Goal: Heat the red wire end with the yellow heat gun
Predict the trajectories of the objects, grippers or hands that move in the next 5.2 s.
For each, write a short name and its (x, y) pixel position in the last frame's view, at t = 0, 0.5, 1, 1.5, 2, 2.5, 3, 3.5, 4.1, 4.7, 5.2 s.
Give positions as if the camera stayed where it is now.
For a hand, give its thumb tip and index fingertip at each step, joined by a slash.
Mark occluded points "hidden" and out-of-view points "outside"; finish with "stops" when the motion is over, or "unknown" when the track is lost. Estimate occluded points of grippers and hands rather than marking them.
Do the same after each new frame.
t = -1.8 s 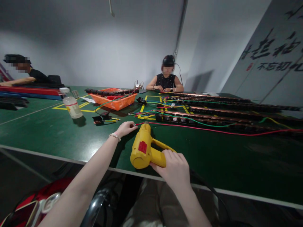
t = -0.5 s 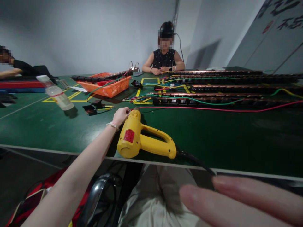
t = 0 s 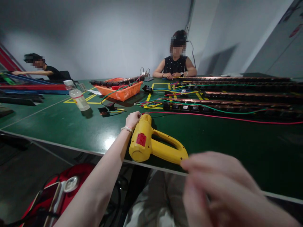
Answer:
yellow heat gun: (147, 141) (151, 141) (184, 142) (177, 141) (154, 143) (149, 144) (169, 143) (176, 141) (148, 141) (159, 141) (181, 141)
long red wire: (218, 117) (220, 117) (225, 118) (224, 118) (225, 118) (230, 120) (229, 118) (240, 121) (241, 121) (239, 120) (238, 121)

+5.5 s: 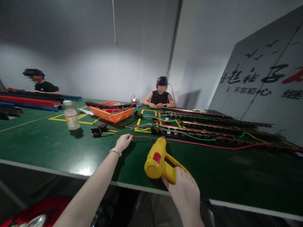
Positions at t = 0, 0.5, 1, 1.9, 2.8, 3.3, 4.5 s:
yellow heat gun: (160, 161) (137, 162) (133, 163) (166, 161) (140, 162) (131, 164) (167, 162)
right hand: (164, 173)/(174, 174) (143, 174)/(151, 171) (139, 177)/(148, 171) (171, 171)/(179, 171) (147, 174)/(155, 169) (138, 178)/(146, 168) (173, 175)/(181, 174)

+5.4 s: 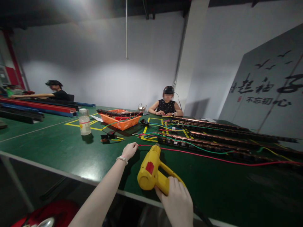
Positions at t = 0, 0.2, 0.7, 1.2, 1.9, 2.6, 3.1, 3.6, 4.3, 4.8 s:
yellow heat gun: (153, 171) (144, 171) (138, 173) (153, 174) (181, 177) (160, 172) (140, 173) (143, 173) (169, 174) (165, 173)
right hand: (159, 184)/(168, 183) (151, 184)/(159, 179) (143, 186)/(153, 178) (158, 187)/(168, 182) (188, 192)/(197, 192) (165, 186)/(174, 184) (146, 187)/(154, 183) (148, 184)/(156, 180) (177, 187)/(182, 183) unknown

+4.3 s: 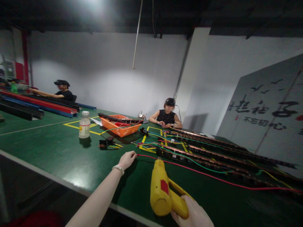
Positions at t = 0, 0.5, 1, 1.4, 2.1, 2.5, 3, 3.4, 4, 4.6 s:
yellow heat gun: (166, 190) (161, 189) (157, 188) (140, 185) (143, 188) (162, 189) (169, 190) (155, 189) (138, 190) (159, 193)

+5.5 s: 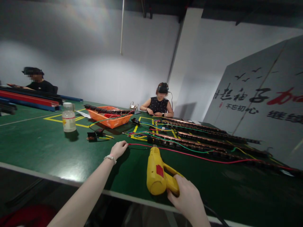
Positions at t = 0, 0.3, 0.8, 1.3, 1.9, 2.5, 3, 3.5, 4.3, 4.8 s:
yellow heat gun: (161, 173) (147, 173) (132, 175) (141, 176) (167, 172) (156, 172) (131, 173) (132, 173) (162, 172) (170, 172)
right hand: (171, 187)/(173, 181) (157, 187)/(159, 181) (142, 189)/(145, 182) (150, 188)/(154, 183) (174, 185)/(180, 184) (162, 185)/(167, 183) (140, 185)/(145, 181) (140, 185)/(147, 181) (169, 184)/(176, 183) (177, 185)/(184, 184)

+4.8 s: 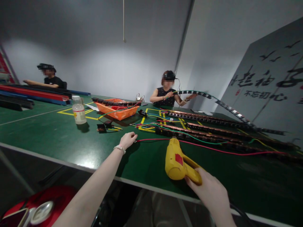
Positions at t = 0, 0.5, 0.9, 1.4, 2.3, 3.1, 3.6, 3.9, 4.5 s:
yellow heat gun: (180, 163) (165, 162) (145, 163) (142, 165) (180, 164) (147, 166) (138, 167) (149, 167) (169, 172)
left hand: (137, 135)/(135, 140) (139, 135)/(136, 139) (138, 134)/(136, 141) (137, 133)/(134, 140) (135, 133)/(132, 140) (136, 133)/(133, 140) (135, 134)/(133, 139) (135, 135)/(132, 141) (142, 132)/(141, 131)
right hand: (187, 176)/(195, 175) (170, 175)/(179, 176) (152, 176)/(159, 172) (151, 177)/(156, 172) (187, 177)/(196, 176) (155, 179)/(161, 175) (146, 179)/(154, 173) (158, 179)/(165, 174) (181, 186)/(185, 179)

